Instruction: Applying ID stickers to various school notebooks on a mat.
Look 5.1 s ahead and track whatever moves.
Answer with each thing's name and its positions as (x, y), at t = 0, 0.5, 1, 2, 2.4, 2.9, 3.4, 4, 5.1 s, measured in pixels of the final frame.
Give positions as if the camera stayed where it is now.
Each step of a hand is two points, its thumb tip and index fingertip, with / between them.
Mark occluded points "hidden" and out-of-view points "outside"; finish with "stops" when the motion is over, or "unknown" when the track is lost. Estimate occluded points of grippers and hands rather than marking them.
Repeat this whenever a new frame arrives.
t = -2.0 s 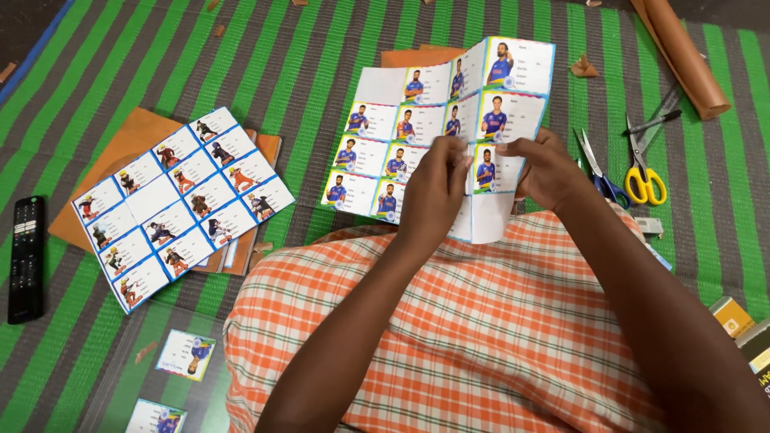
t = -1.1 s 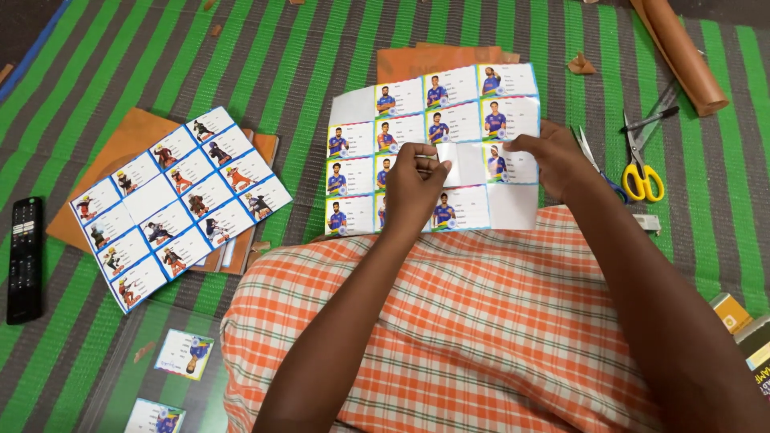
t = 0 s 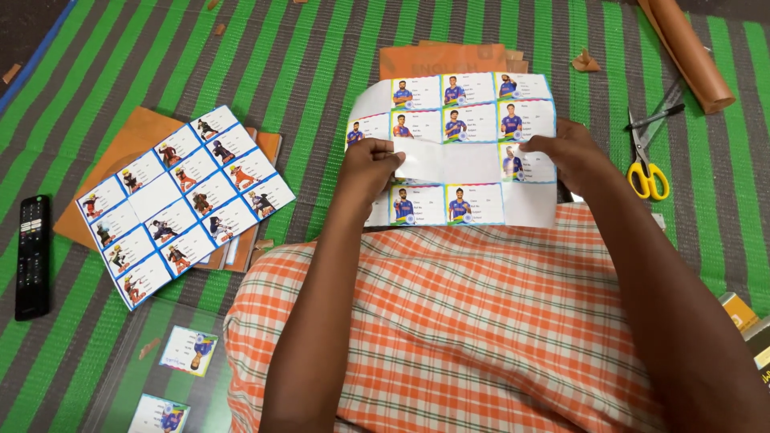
cricket player sticker sheet: (448, 147) (425, 149) (425, 149) (398, 141) (400, 123) (223, 54) (286, 174) stops
cricketer name sticker: (415, 160) (448, 159) (451, 150) (530, 99) (542, 103) (534, 122) (527, 139) (493, 157) (491, 168)
cricketer name sticker: (527, 162) hidden hidden (452, 155) (442, 145) (293, 35) (348, 183) stops
left hand: (402, 155)/(396, 150) (442, 151)/(436, 149) (444, 158)/(423, 154) (398, 213)/(390, 142) (369, 172)/(391, 145) (215, 121)/(204, 74) (413, 173)/(385, 147) (475, 154)/(468, 157) (477, 166)/(433, 132)
right hand: (523, 148)/(526, 131) (436, 196)/(447, 124) (451, 160)/(455, 135) (536, 112)/(537, 110) (545, 118)/(548, 115) (533, 135)/(534, 135) (537, 148)/(541, 147) (510, 163)/(511, 172) (510, 172)/(530, 149)

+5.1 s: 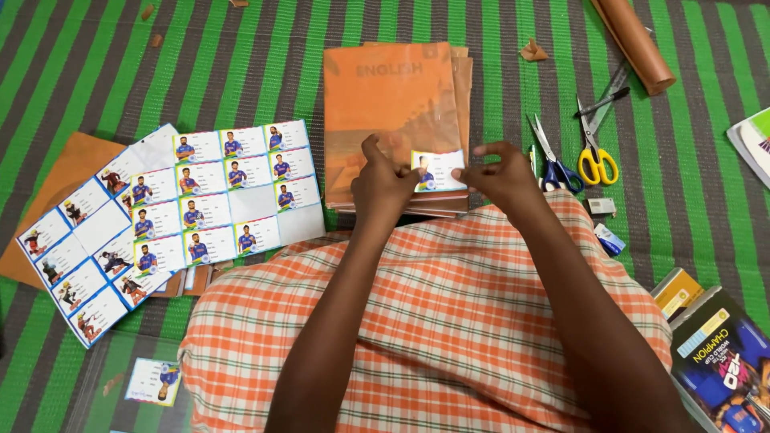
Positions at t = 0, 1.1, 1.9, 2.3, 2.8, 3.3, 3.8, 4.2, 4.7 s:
cricket player sticker sheet: (226, 192) (226, 192) (226, 192) (226, 192) (226, 192) (226, 192) (195, 215) outside outside
anime character sticker sheet: (99, 238) (99, 238) (99, 238) (99, 238) (99, 238) (99, 238) (94, 279) outside outside
cricketer name sticker: (438, 171) (436, 176) (443, 181) (446, 179) (468, 166) (443, 200) (408, 192) (265, 229) (107, 280)
cricketer name sticker: (297, 194) (297, 194) (297, 194) (297, 194) (297, 194) (297, 194) (272, 205) hidden hidden
orange-brown covered English notebook: (392, 123) (392, 123) (392, 123) (402, 128) (410, 92) (408, 146) (365, 147) (191, 198) outside
left hand: (423, 170)/(377, 138) (418, 179)/(374, 131) (375, 162)/(332, 147) (367, 144)/(366, 141) (371, 149)/(361, 114) (225, 264)/(189, 222) (142, 312)/(143, 292) outside outside
right hand: (456, 174)/(475, 149) (448, 180)/(485, 155) (465, 166)/(473, 167) (463, 178)/(473, 166) (483, 145)/(474, 154) (455, 170)/(461, 133) (423, 165)/(432, 125) (274, 199)/(280, 154) (242, 249)/(240, 235)

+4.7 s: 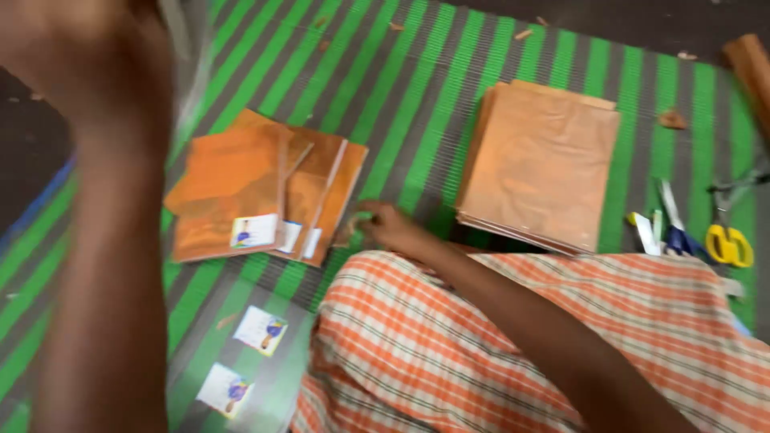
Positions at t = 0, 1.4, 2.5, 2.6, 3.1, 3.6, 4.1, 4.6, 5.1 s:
cricket player sticker sheet: (190, 60) (401, 188) (388, 185) (395, 182) (644, 88) (528, 142) (514, 169) (520, 171) (521, 176)
anime character sticker sheet: (178, 42) (324, 154) (326, 196) stops
cricketer name sticker: hidden (457, 207) (441, 202) (447, 202) (515, 192) (583, 183) (552, 195) (549, 194) (545, 196)
left hand: (139, 16)/(131, 1) (272, 169)/(276, 161) (311, 204)/(300, 204) (321, 181)/(311, 178) (569, 66)/(539, 76) (461, 173)/(456, 168) (519, 209)/(510, 204) (519, 210)/(506, 202) (518, 213)/(501, 203)
right hand: (363, 227)/(362, 215) (584, 184)/(579, 182) (566, 188)/(563, 185) (554, 193)/(550, 189) (536, 211)/(521, 184) (590, 186)/(599, 169) (575, 192)/(607, 168) (538, 214)/(548, 197) (536, 215)/(542, 204)

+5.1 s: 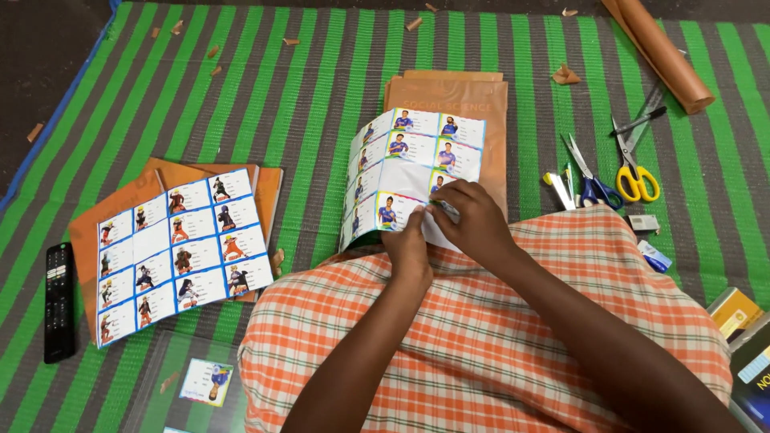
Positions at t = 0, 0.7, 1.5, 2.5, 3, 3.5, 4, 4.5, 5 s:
cricket player sticker sheet: (411, 173) (412, 176) (399, 181) (409, 177) (429, 176) (437, 169) (402, 160) (380, 180) (381, 182)
cricketer name sticker: (448, 184) (451, 184) (458, 183) (454, 186) (456, 190) (467, 175) (471, 168) stops
left hand: (422, 208)/(409, 200) (425, 211)/(409, 202) (436, 206)/(424, 201) (434, 208)/(417, 199) (436, 206)/(413, 198) (456, 214)/(447, 217) (449, 184)/(447, 148) (452, 186)/(448, 152) (456, 185)/(447, 155)
right hand: (431, 209)/(435, 198) (437, 207)/(440, 200) (445, 202)/(447, 195) (443, 202)/(445, 197) (448, 203)/(448, 200) (472, 182)/(474, 180) (471, 188)/(472, 182) (464, 188)/(461, 166) (477, 169)/(477, 161)

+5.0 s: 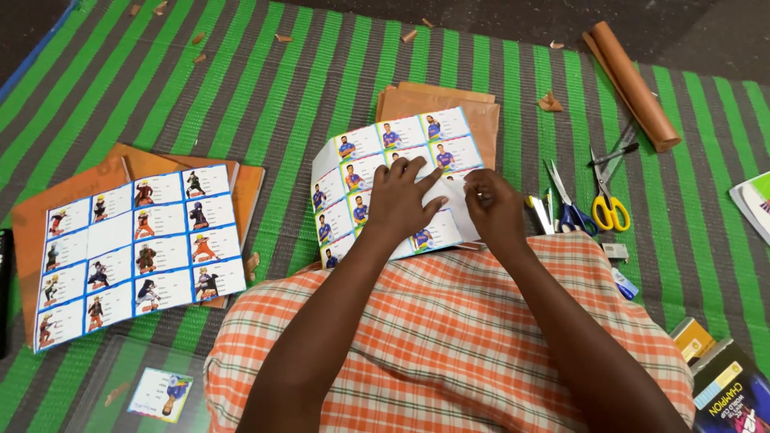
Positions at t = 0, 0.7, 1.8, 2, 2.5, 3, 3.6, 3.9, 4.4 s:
cricket player sticker sheet: (395, 186) (399, 187) (287, 199) (319, 173) stops
cricketer name sticker: (460, 184) (477, 183) (523, 156) (463, 161) (448, 175) (462, 193) (462, 194) stops
left hand: (445, 200)/(439, 170) (446, 202)/(438, 171) (348, 169)/(343, 150) (447, 160)/(433, 141) (440, 175)/(429, 149) (459, 190)/(443, 170) (452, 192)/(425, 156) (451, 191)/(432, 169) (451, 195)/(428, 153)
right hand: (467, 187)/(469, 179) (488, 181)/(490, 170) (533, 164)/(532, 160) (477, 175)/(478, 164) (467, 186)/(482, 164) (487, 198)/(489, 197) (485, 203)/(494, 191) (480, 207)/(483, 213) (481, 212)/(488, 211)

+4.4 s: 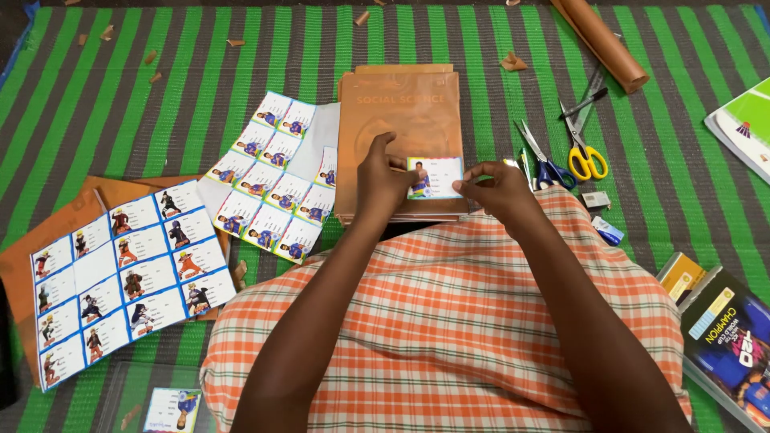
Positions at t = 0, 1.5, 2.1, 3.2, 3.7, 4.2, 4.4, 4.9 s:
anime character sticker sheet: (129, 277) (129, 277) (129, 277) (129, 277) (129, 277) (129, 277) (129, 277) (44, 287)
cricketer name sticker: (434, 178) (436, 191) (436, 191) (309, 204) (78, 220) (272, 288) (295, 299) (276, 276)
brown covered Social Science notebook: (401, 144) (401, 144) (403, 144) (254, 150) outside (210, 203) (250, 254) (249, 227)
left hand: (423, 175)/(394, 137) (405, 184)/(374, 132) (386, 166)/(332, 137) (201, 172)/(196, 151) outside (93, 252)/(73, 217) (167, 313)/(116, 269) outside
right hand: (455, 187)/(463, 184) (468, 192)/(489, 187) (463, 168)/(468, 176) (426, 192)/(432, 176) (406, 190)/(411, 171) (280, 181)/(251, 186) (282, 228)/(271, 206) (280, 207)/(277, 180)

